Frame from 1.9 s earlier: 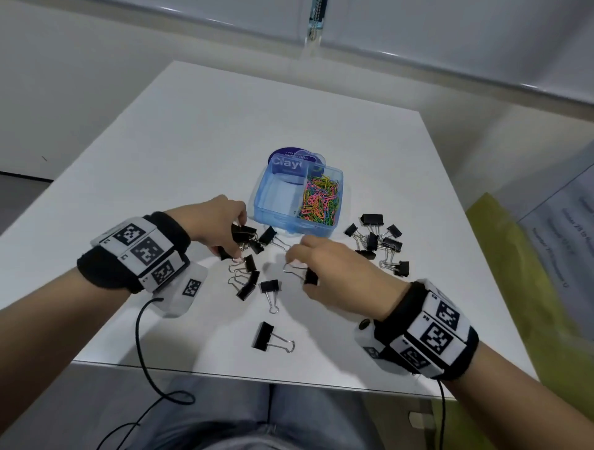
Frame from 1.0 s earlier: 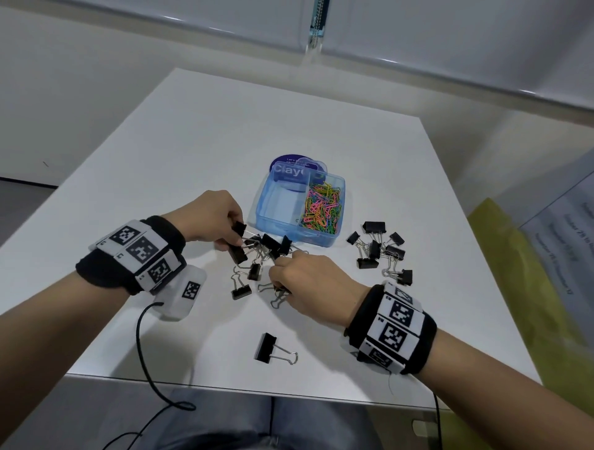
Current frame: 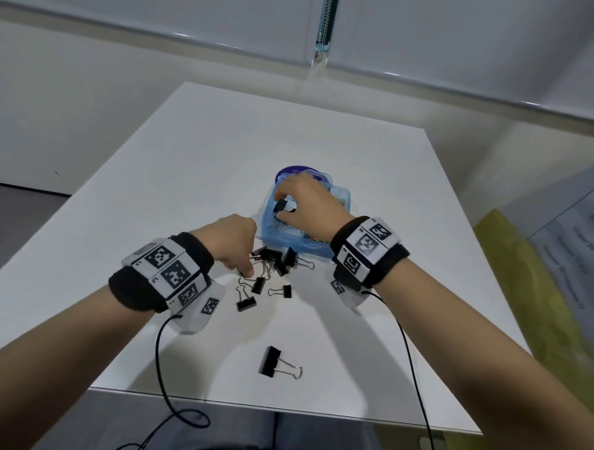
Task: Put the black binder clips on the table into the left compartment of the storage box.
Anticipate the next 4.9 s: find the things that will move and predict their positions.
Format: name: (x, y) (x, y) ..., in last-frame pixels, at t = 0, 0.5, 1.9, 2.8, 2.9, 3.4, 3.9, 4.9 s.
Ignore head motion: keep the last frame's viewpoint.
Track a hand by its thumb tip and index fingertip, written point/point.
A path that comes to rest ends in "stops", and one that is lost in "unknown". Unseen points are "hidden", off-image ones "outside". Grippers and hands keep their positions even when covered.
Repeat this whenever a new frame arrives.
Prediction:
black binder clip: (245, 236) (250, 201) hidden hidden hidden hidden hidden hidden
small black binder clip: (258, 285) (258, 285) (258, 285) (259, 277) (262, 273) (262, 269) (264, 261) hidden
black binder clip: (280, 207) (295, 216) hidden hidden hidden hidden hidden hidden
small black binder clip: (287, 291) (287, 291) (287, 291) (287, 291) (287, 291) (287, 291) (287, 291) (304, 305)
black binder clip: hidden hidden (296, 293) (296, 293) (296, 293) (296, 293) (317, 297) hidden
black binder clip: hidden hidden (279, 266) (295, 272) (296, 274) (303, 207) hidden hidden
left hand: (251, 277)/(240, 258) (257, 204)/(252, 199) (263, 217)/(262, 209) (257, 301)/(270, 275) (263, 297)/(272, 270) (262, 288)/(264, 273) (264, 277)/(263, 270) (299, 230)/(286, 221)
right hand: (284, 210)/(278, 204) (286, 271)/(273, 265) (290, 261)/(281, 249) (295, 280)/(280, 277) (299, 285)/(289, 281) (303, 211)/(300, 198) (324, 293)/(322, 289) (302, 307)/(292, 306)

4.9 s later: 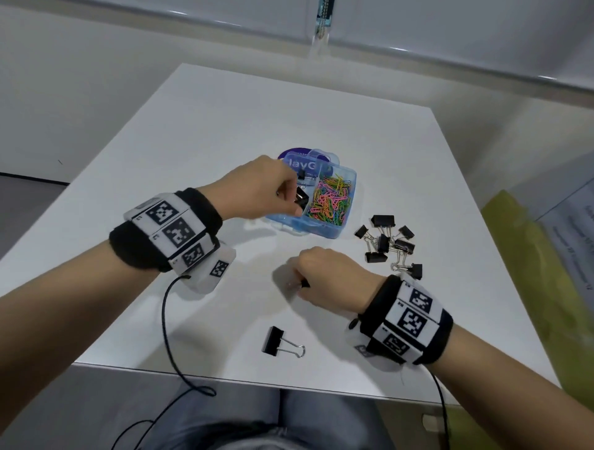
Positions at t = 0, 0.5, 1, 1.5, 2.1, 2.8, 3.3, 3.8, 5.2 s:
large black binder clip: (275, 341) (279, 341) (305, 203) hidden hidden hidden hidden hidden hidden
large black binder clip: (382, 221) (382, 221) (382, 221) (382, 221) (382, 221) (382, 221) (382, 221) (343, 251) hidden
small black binder clip: (361, 231) (361, 231) (350, 241) (321, 267) (321, 267) (323, 274) hidden hidden hidden
small black binder clip: (407, 232) (407, 232) (407, 232) (407, 232) (404, 243) (375, 255) (376, 256) (378, 257) hidden
black binder clip: (376, 257) (374, 263) (372, 270) (343, 310) stops
black binder clip: (416, 271) (415, 276) (415, 281) (415, 286) (412, 226) (389, 245) hidden hidden hidden
left hand: (301, 211)/(288, 202) (270, 356)/(284, 314) (308, 215)/(297, 204) (266, 197)/(270, 199) (329, 224)/(330, 216) (314, 257)/(328, 260) (298, 179)/(296, 166) (340, 255)/(347, 244) (316, 261)/(293, 242)
right hand: (305, 287)/(295, 287) (325, 184)/(335, 166) (357, 265)/(353, 233) (422, 297)/(411, 274) (418, 239)/(409, 224) (381, 256)/(382, 248) (343, 199)/(347, 199) (390, 227)/(378, 223) (336, 192)/(338, 183)

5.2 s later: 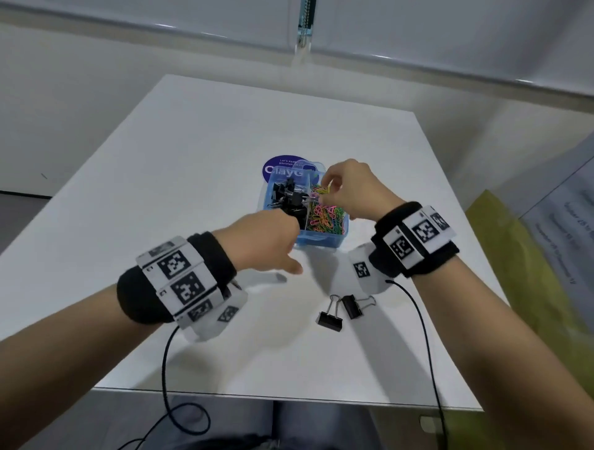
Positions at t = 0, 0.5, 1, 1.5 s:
large black binder clip: (352, 306) (353, 297) (349, 285) hidden
black binder clip: (329, 321) (309, 252) (291, 193) hidden
left hand: (303, 268)/(280, 250) (340, 320)/(334, 305) (292, 202)/(279, 191) (277, 205)/(265, 180)
right hand: (321, 198)/(322, 190) (350, 313)/(353, 307) (348, 294)/(348, 281) (296, 174)/(291, 161)

